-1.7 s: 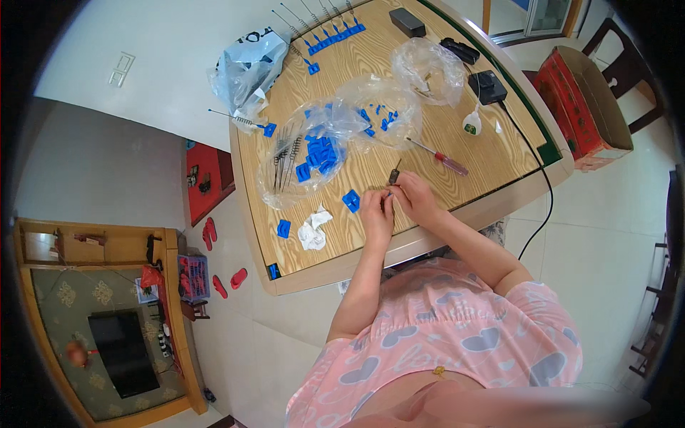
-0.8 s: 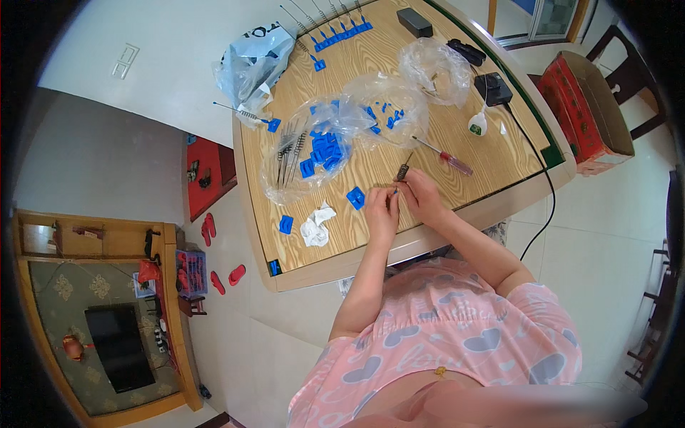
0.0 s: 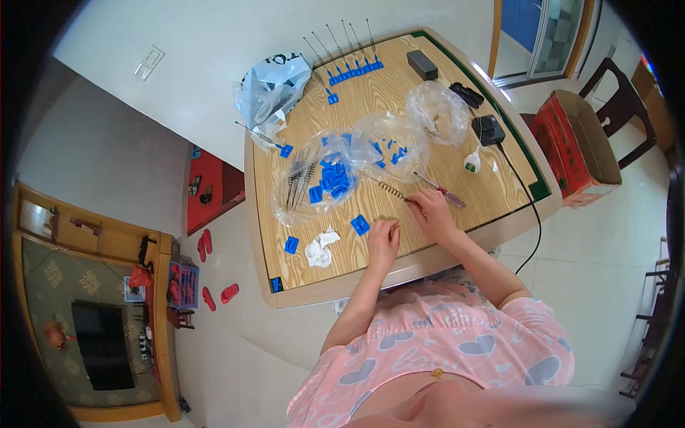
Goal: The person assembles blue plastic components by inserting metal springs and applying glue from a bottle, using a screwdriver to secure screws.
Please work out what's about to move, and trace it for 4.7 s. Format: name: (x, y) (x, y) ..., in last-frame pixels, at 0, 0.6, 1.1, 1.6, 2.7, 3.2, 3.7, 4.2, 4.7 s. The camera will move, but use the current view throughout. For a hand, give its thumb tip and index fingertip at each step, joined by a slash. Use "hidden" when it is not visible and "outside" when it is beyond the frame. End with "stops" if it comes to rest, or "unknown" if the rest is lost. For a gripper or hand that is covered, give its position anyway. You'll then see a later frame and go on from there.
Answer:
metal rod with coiled spring: (392, 190) (407, 203) stops
left hand: (398, 227)/(397, 222) (358, 256)/(356, 252) stops
right hand: (414, 205)/(414, 200) (418, 188)/(418, 183) (427, 168)/(421, 162) (417, 163)/(413, 159) (410, 147)/(408, 146) (406, 145)/(408, 146) (409, 142)/(406, 141) (421, 164)/(418, 163) (425, 164)/(419, 161)

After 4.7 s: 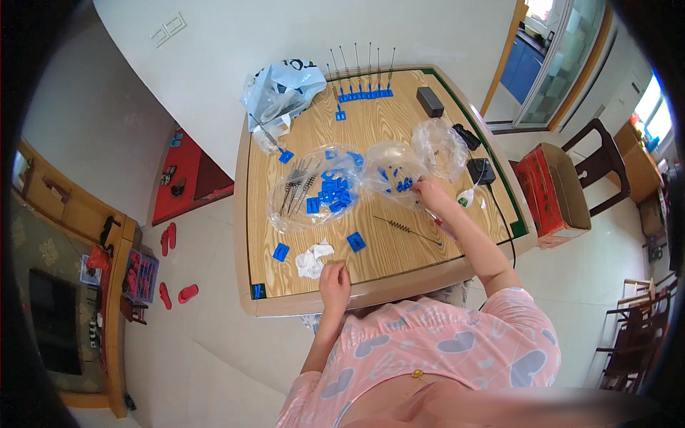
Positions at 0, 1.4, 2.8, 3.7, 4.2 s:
right hand: (418, 193)/(412, 190) (413, 185)/(409, 178) (409, 186)/(407, 177) (406, 186)/(403, 176) (427, 183)/(426, 176)

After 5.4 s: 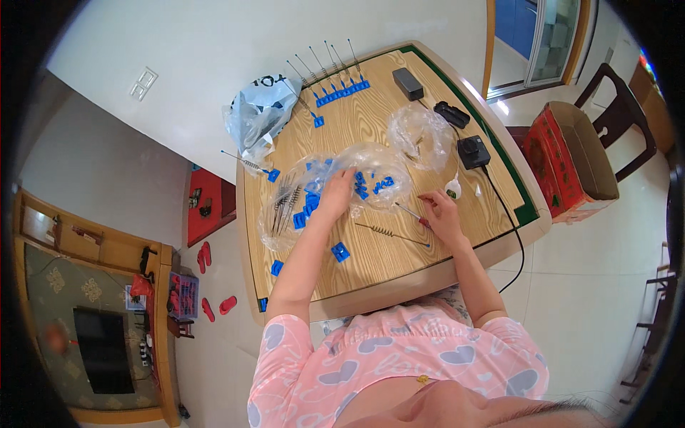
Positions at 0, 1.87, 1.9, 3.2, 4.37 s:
left hand: (348, 189)/(353, 169) (326, 266)/(315, 254) (326, 267)/(316, 255) (332, 268)/(321, 254) (331, 268)/(321, 254)
right hand: (426, 202)/(423, 197) (402, 185)/(399, 181) (399, 183)/(397, 179) outside unknown

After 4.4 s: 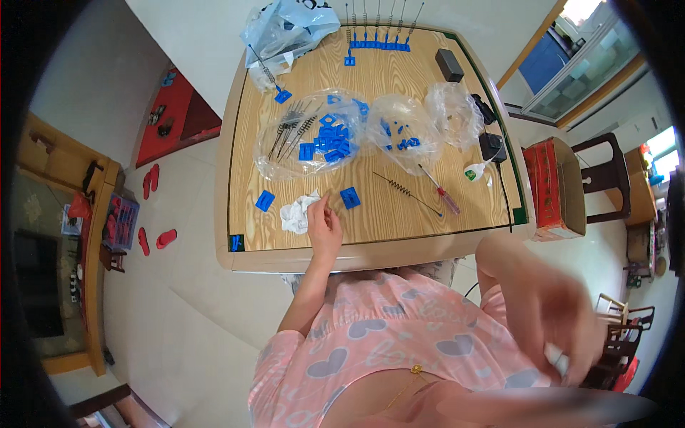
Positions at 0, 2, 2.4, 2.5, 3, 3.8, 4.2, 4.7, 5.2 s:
metal rod with coiled spring: (400, 188) (376, 216) (377, 216) (377, 217) (377, 216) (385, 219) (406, 195) stops
small blue plastic sleeve: hidden (341, 216) (342, 216) (342, 216) (342, 218) (366, 216) (392, 190) stops
left hand: (332, 213)/(329, 194) (342, 221)/(342, 211) (342, 219)/(343, 210) (341, 219)/(343, 210) (342, 221)/(343, 212) (363, 223)/(363, 205) (339, 208)/(339, 201) stops

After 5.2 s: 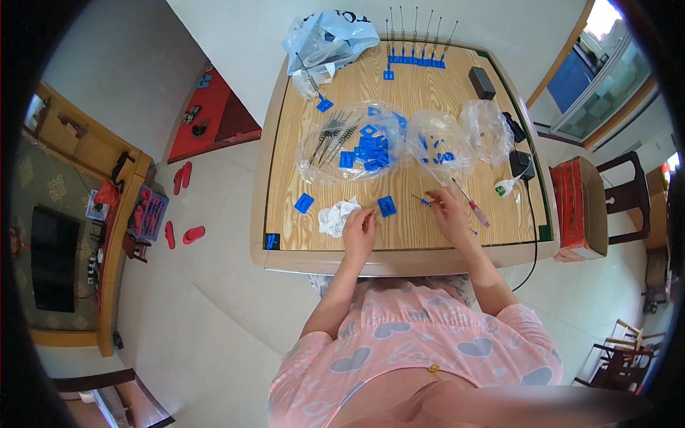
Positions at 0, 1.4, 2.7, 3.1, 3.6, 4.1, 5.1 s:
white glue bottle with green label: (504, 187) (507, 188) (459, 212) (447, 210) stops
blue square plastic base: (386, 205) (386, 205) (330, 173) stops
crumpled white tissue: (335, 217) (350, 218) (358, 218) stops
left hand: (373, 217)/(372, 212) (350, 221)/(335, 204) (341, 179)/(337, 164) stops
right hand: (434, 203)/(430, 197) (512, 186)/(526, 180) (458, 220)/(463, 205) (447, 220)/(448, 205) stops

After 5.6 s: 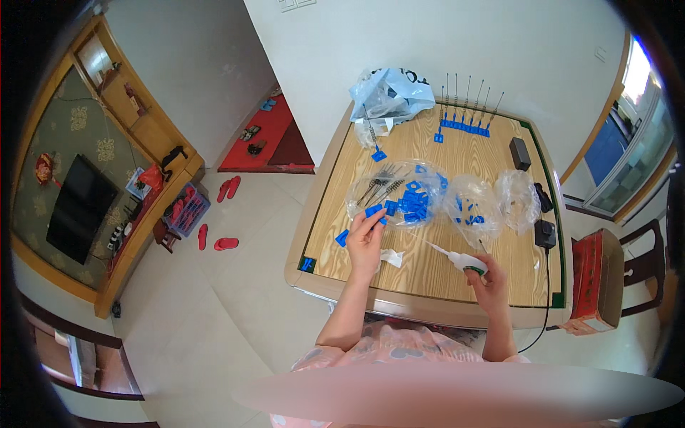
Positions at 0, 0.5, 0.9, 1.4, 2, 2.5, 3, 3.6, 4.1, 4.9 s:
white glue bottle with green label: (469, 263) (468, 263) (468, 262) (468, 262) (472, 261) (472, 253) (472, 249) (484, 233) (478, 230) (478, 232)
right hand: (468, 271)/(471, 259) (467, 271)/(470, 260) (466, 270)/(470, 260) (465, 270)/(470, 260) (467, 269)/(472, 258) (467, 260)/(472, 247) (465, 257)/(471, 243) (479, 238)/(484, 226) (473, 235)/(476, 224) (472, 237)/(476, 225)

